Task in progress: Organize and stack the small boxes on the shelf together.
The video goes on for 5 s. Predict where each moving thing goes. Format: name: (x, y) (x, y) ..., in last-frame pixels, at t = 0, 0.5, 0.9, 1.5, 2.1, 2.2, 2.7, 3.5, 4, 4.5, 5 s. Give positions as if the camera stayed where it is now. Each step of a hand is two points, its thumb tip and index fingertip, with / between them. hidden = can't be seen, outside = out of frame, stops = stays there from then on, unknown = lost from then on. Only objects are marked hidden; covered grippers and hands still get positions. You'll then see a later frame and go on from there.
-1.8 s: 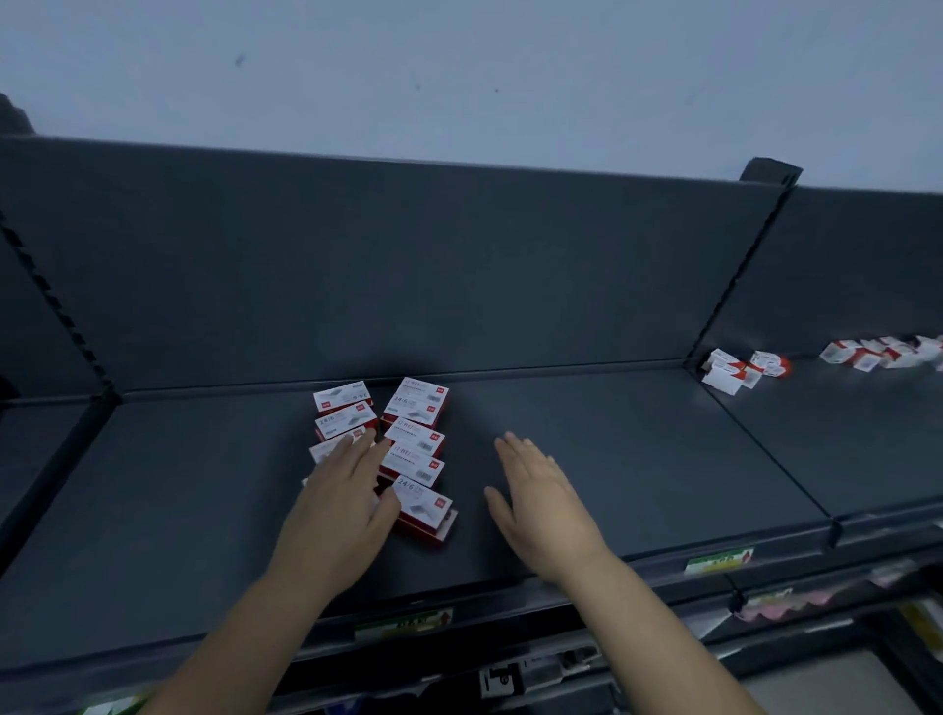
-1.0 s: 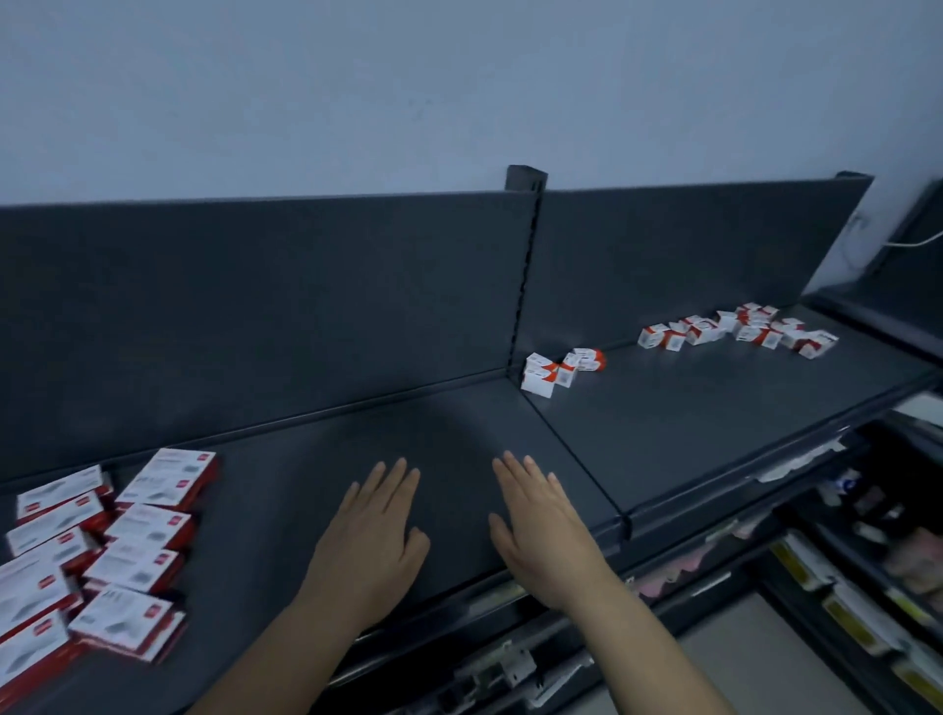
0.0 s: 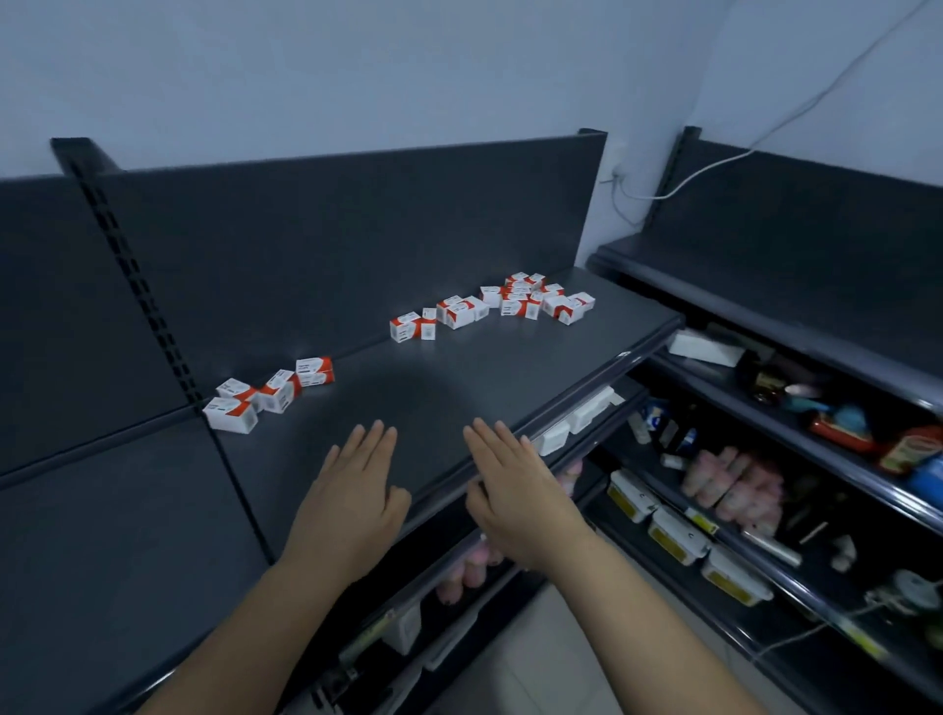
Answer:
small white and orange box: (569, 311) (569, 311) (569, 311) (569, 311) (559, 316) (551, 320) (533, 334) stops
small white and orange box: (582, 301) (582, 301) (582, 301) (582, 301) (582, 301) (582, 301) (584, 300) (520, 342) stops
small white and orange box: hidden (558, 299) (558, 299) (558, 299) (558, 299) (558, 299) (558, 299) (558, 299) (540, 318) (544, 328) (542, 331)
left hand: (396, 475)/(387, 415) (479, 380)/(472, 339) (507, 344)/(502, 311) (519, 332)/(498, 308) (540, 329)/(513, 310) (537, 339)/(520, 307) (533, 348)/(519, 322) (544, 345)/(520, 320) (530, 347)/(518, 319) stops
right hand: (469, 473)/(468, 418) (535, 391)/(531, 350) (554, 353)/(552, 318) (548, 332)/(534, 306) (575, 332)/(562, 314) (556, 327)/(544, 310) (561, 301)/(551, 294) (534, 337)/(523, 321) (555, 316)/(539, 323) (533, 304)/(514, 289) (552, 329)/(545, 308)

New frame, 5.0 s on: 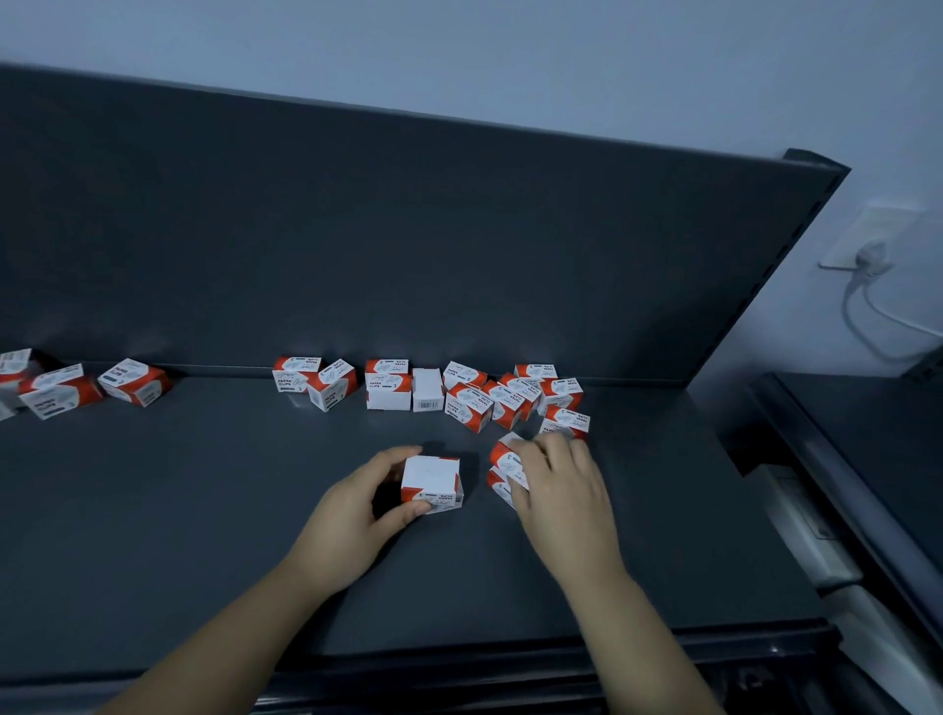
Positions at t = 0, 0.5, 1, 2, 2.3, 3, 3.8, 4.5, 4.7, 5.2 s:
small white and orange box: (436, 500) (435, 498) (405, 485) outside outside outside outside outside outside outside
small white and orange box: (430, 476) (430, 477) (398, 460) outside outside outside outside outside outside outside
small white and orange box: (501, 485) (505, 484) (466, 492) outside outside outside outside outside outside outside
small white and orange box: (510, 457) (515, 463) (474, 469) outside outside outside outside outside outside outside
left hand: (422, 507)/(422, 450) (424, 509)/(419, 450) (392, 496)/(381, 440) outside outside outside outside outside outside outside
right hand: (511, 495)/(517, 454) (506, 494)/(519, 445) (473, 503)/(479, 444) outside outside outside outside outside outside outside

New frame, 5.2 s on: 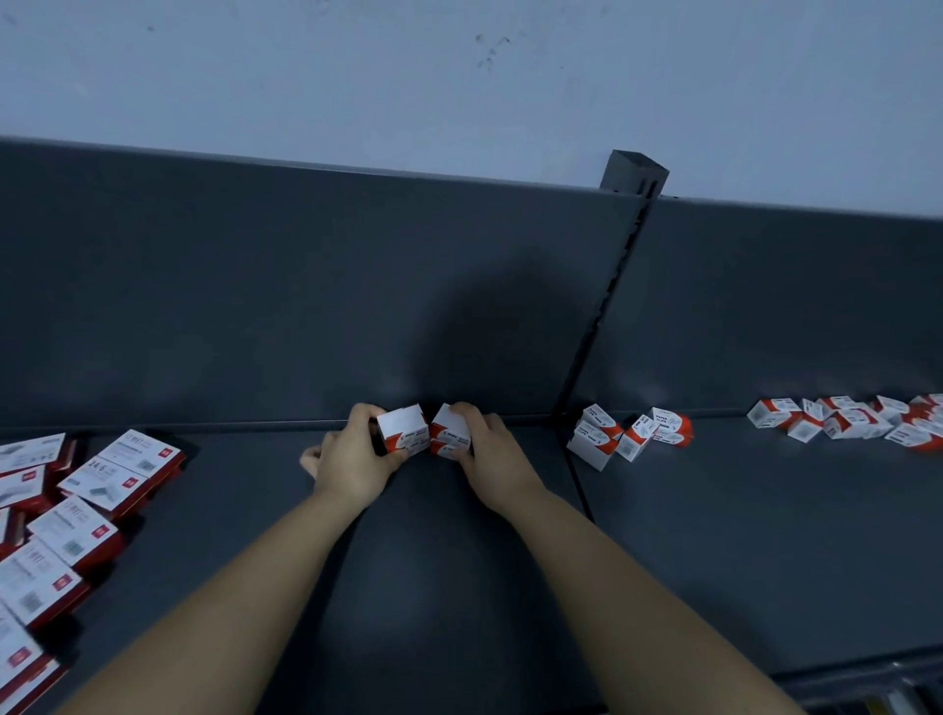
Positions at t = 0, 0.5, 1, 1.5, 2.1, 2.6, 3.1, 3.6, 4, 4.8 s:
small white and orange box: (592, 444) (592, 444) (592, 444) (592, 444) (592, 444) (592, 444) (605, 455) (647, 497) (669, 502) (668, 500)
small white and orange box: (600, 422) (600, 422) (600, 422) (600, 422) (600, 422) (600, 422) (609, 434) (650, 475) stops
small white and orange box: (635, 438) (635, 438) (635, 438) (635, 438) (635, 438) (635, 438) (642, 444) (696, 465) (706, 493) (715, 489)
left hand: (407, 442)/(383, 421) (393, 456)/(362, 401) (400, 518)/(387, 436) (494, 516)/(487, 438) (599, 477)/(606, 406) (580, 462)/(620, 406) (604, 454)/(618, 407) (677, 502)/(644, 461) (677, 478)/(665, 499) (668, 500)/(653, 456)
right hand: (449, 448)/(451, 404) (479, 485)/(492, 419) (494, 528)/(518, 467) (570, 533)/(593, 474) (671, 489)/(674, 431) (679, 472)/(666, 418) (674, 468)/(646, 418) (702, 463)/(694, 446) (707, 480)/(692, 475) (690, 435)/(684, 410)

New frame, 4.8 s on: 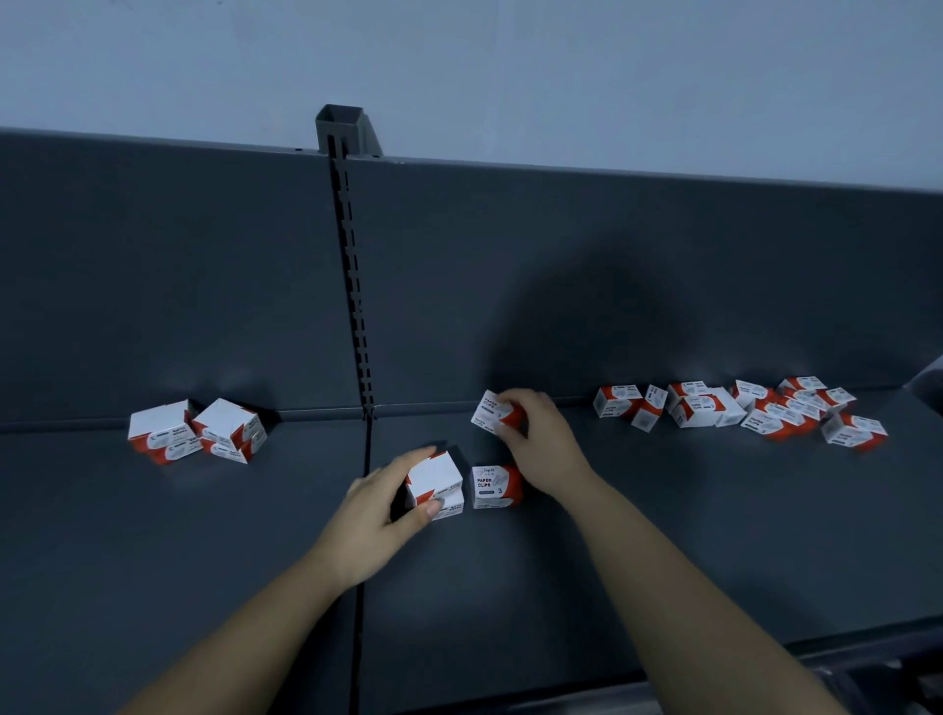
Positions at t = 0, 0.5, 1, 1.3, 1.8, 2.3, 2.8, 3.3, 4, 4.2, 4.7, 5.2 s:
small white and orange box: (442, 500) (442, 503) (440, 494) (432, 486) (242, 514) (157, 511) (157, 470) (156, 478) (156, 478) (156, 478) (156, 478) hidden
small white and orange box: (433, 476) (434, 481) (429, 474) (421, 468) (225, 492) (144, 489) (149, 453) (147, 454) (147, 454) (147, 454) (147, 454) hidden
small white and orange box: (495, 486) (489, 497) (487, 500) (487, 498) (287, 522) (186, 522) (209, 476) (215, 476) (215, 476) (215, 476) (215, 476) hidden
small white and orange box: (497, 414) (499, 472) (495, 477) (496, 475) (292, 493) (192, 497) (213, 456) (212, 452) (212, 452) (212, 452) (212, 452) hidden
left hand: (435, 500)/(436, 451) (435, 503)/(440, 447) (423, 507)/(425, 447) (416, 502)/(417, 443) (220, 535)/(213, 463) (135, 530)/(98, 504) (150, 484)/(110, 477) (132, 480)/(98, 435) (239, 514)/(247, 411) (352, 526)/(341, 428) (593, 603)/(568, 501) (666, 579)/(650, 490)
right hand: (501, 427)/(498, 400) (507, 505)/(499, 467) (502, 509)/(498, 466) (505, 508)/(498, 465) (306, 535)/(290, 479) (175, 534)/(199, 474) (208, 490)/(229, 434) (207, 513)/(253, 431) (332, 509)/(363, 434) (419, 528)/(444, 451) (637, 611)/(651, 520) (722, 597)/(733, 521)

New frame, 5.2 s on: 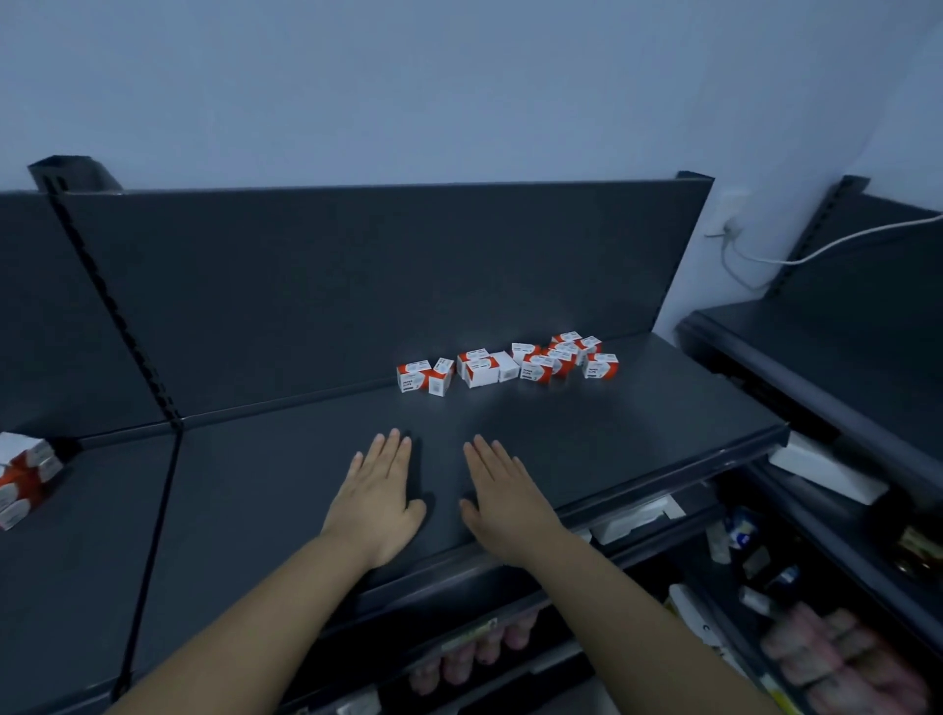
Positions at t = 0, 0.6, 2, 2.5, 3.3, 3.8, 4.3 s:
small white and orange box: (414, 376) (414, 376) (425, 408) (424, 420) (430, 418) stops
small white and orange box: (441, 377) (441, 377) (447, 407) (432, 402) stops
small white and orange box: (480, 372) (480, 372) (480, 372) (480, 372) (477, 378) (481, 398) (487, 397)
small white and orange box: (473, 357) (473, 357) (473, 357) (473, 357) (472, 362) (483, 381) (491, 417)
left hand: (416, 490)/(402, 426) (437, 420)/(426, 370) (426, 395)/(435, 398) (438, 423)/(426, 389) (436, 421)/(424, 397) (438, 415)/(425, 380) (436, 416)/(425, 385)
right hand: (461, 492)/(469, 436) (491, 419)/(498, 376) (452, 403)/(449, 388) (435, 392)/(427, 391) (486, 387)/(473, 353) (483, 408)/(478, 374) (496, 387)/(488, 398)

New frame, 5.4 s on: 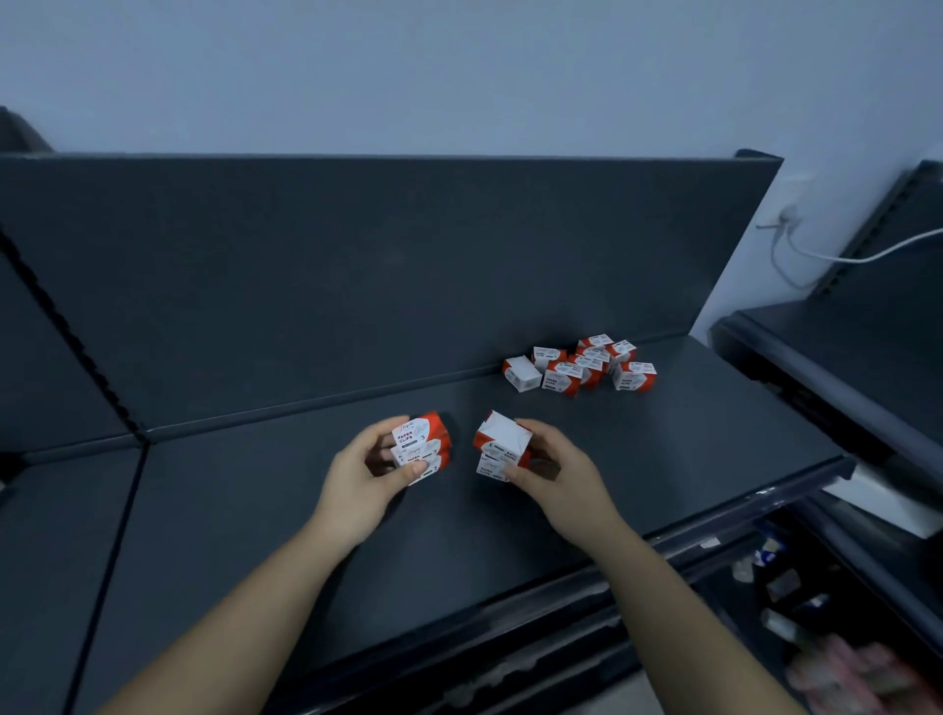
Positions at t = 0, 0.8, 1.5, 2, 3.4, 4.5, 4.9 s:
small white and orange box: (423, 460) outside outside outside outside outside outside
small white and orange box: (418, 435) (304, 688) outside outside outside outside outside
small white and orange box: (502, 435) (449, 637) outside outside outside outside outside
small white and orange box: (498, 461) outside outside outside outside outside outside
left hand: (420, 473)/(411, 425) outside/(289, 699) outside outside outside outside (201, 598)/(189, 495)
right hand: (507, 473)/(512, 426) outside/(460, 637) outside outside outside (77, 593)/(117, 504) (314, 576)/(332, 493)

